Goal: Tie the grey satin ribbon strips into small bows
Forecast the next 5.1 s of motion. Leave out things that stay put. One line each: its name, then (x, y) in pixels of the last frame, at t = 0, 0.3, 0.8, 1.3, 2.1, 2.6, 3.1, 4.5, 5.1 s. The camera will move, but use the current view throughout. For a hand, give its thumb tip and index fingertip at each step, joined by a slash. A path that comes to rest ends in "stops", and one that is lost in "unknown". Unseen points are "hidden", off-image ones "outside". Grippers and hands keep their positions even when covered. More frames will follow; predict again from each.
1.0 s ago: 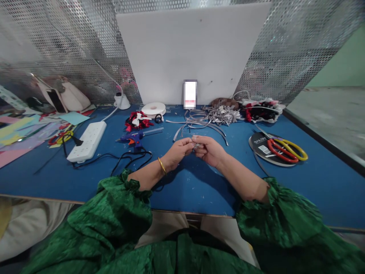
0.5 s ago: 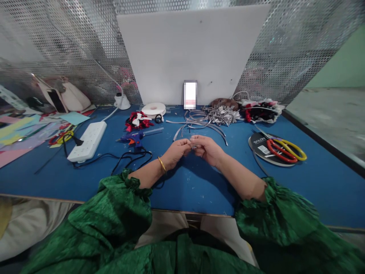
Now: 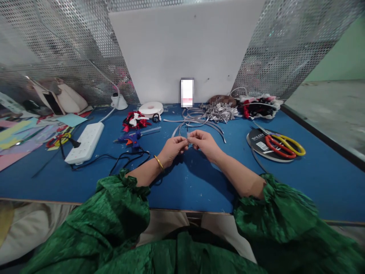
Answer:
left hand: (191, 140)/(188, 145) (185, 132)/(188, 137) (183, 135)/(186, 134) (184, 137)/(188, 135) (184, 137)/(188, 137) (185, 134)/(184, 136) (188, 138)/(187, 140) (188, 137)/(186, 139) (191, 143)/(186, 146)
right hand: (187, 138)/(191, 139) (186, 137)/(191, 140) (186, 140)/(190, 143) (189, 143)/(189, 148) (188, 146)/(186, 148) (189, 141)/(191, 141) (189, 131)/(193, 139) (188, 137)/(190, 140) (189, 139)/(191, 143)

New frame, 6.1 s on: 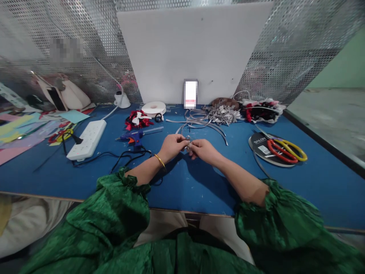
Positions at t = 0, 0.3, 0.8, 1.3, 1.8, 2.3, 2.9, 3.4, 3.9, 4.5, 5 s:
grey satin ribbon bow: (189, 145) (188, 143) (190, 143) (192, 141) (191, 139) (191, 139) (190, 161) hidden hidden hidden hidden
left hand: (190, 142)/(187, 146) (192, 141)/(186, 145) (191, 143)/(190, 144) (191, 138)/(188, 139) (187, 130)/(187, 138) (188, 136)/(186, 139) (184, 131)/(184, 139) (191, 143)/(190, 147) (192, 153)/(192, 154) stops
right hand: (187, 146)/(189, 153) (187, 146)/(191, 152) (190, 138)/(192, 145) (194, 132)/(195, 139) (193, 135)/(198, 140) (202, 124)/(199, 137) (194, 152)/(195, 152) (197, 142)/(197, 142) (196, 145)/(195, 143) (198, 138)/(196, 136) (195, 131)/(192, 129)

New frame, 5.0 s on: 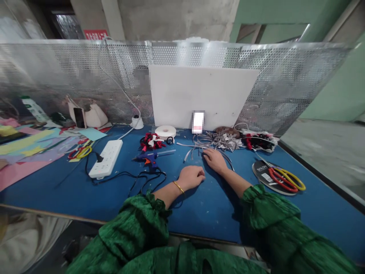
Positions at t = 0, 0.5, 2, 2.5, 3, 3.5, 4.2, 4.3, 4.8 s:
grey satin ribbon strip: (204, 155) (217, 165) (211, 167) (211, 167) (206, 161) (205, 171) (218, 177) (214, 169) (216, 171)
left hand: (204, 177)/(204, 177) (204, 161)/(206, 168) (212, 166)/(214, 170) (212, 167)/(212, 167) (202, 156)/(201, 152) (204, 158)/(201, 153) (214, 173)/(211, 163) (215, 174)/(214, 164) (217, 176)/(219, 167)
right hand: (205, 155)/(202, 153) (218, 161)/(215, 163) (217, 166)/(210, 166) (216, 166)/(209, 164) (214, 172)/(211, 172) (209, 177)/(204, 179) (217, 168)/(213, 168) (217, 166)/(214, 166) (214, 165)/(218, 169)

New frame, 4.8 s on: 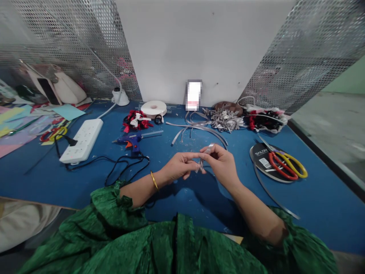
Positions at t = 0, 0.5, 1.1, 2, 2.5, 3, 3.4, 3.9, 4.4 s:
grey satin ribbon strip: (202, 160) (203, 156) (202, 155) (203, 158) (193, 146) (191, 156) (194, 154) (201, 151) (201, 151)
left hand: (202, 167)/(208, 154) (203, 167)/(206, 156) (203, 165)/(205, 155) (203, 165)/(206, 156) (192, 147)/(194, 139) (192, 147)/(192, 140) (197, 153)/(195, 145) (196, 158)/(199, 149) (199, 162)/(200, 149)
right hand: (200, 153)/(206, 157) (200, 154)/(205, 157) (210, 147)/(210, 144) (208, 150)/(201, 150) (201, 154)/(198, 148) (194, 163)/(188, 163) (197, 159)/(197, 164) (198, 156)/(203, 163) (199, 156)/(202, 162)

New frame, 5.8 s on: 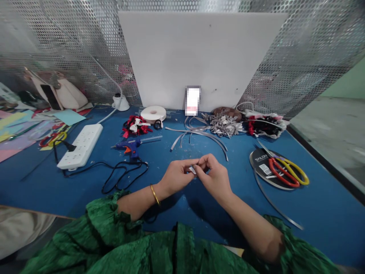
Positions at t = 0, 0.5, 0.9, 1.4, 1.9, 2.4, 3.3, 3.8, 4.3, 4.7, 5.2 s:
grey satin ribbon strip: (193, 169) (204, 172) (204, 173) (198, 158) (197, 161) (198, 161) (202, 164) (201, 166) (197, 161) (194, 158) (196, 161)
left hand: (196, 174)/(205, 162) (205, 180)/(208, 164) (205, 182)/(208, 165) (199, 165)/(197, 151) (197, 166)/(198, 154) (198, 168)/(200, 156) (198, 172)/(204, 160) (202, 174)/(204, 160) (198, 166)/(198, 154) (197, 163)/(195, 152) (197, 165)/(197, 155)
right hand: (197, 167)/(200, 166) (198, 167)/(192, 159) (194, 171)/(193, 170) (205, 159)/(205, 163) (207, 162)/(205, 169) (198, 163)/(195, 165) (199, 166)/(200, 156) (196, 166)/(196, 166) (196, 164)/(197, 168) (200, 163)/(200, 170) (202, 156)/(205, 166)

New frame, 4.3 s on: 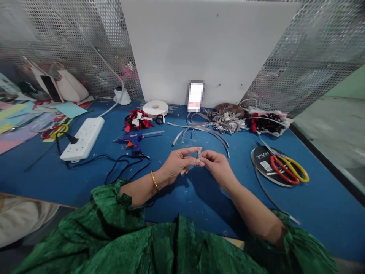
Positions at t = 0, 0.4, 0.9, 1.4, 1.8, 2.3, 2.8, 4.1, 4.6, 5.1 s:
left hand: (201, 161)/(200, 149) (199, 157)/(198, 147) (200, 160)/(199, 150) (200, 160)/(201, 153) (192, 146)/(199, 152) (197, 150)/(201, 151) (195, 151)/(197, 161) (203, 159)/(198, 161) (203, 162)/(201, 164) (196, 154)/(193, 154)
right hand: (198, 158)/(199, 163) (202, 158)/(202, 165) (205, 151)/(208, 161) (207, 150)/(208, 162) (196, 164)/(194, 163) (203, 152)/(207, 157) (202, 154)/(205, 160) (201, 155)/(205, 161) (199, 155)/(204, 160) (207, 149)/(206, 147)

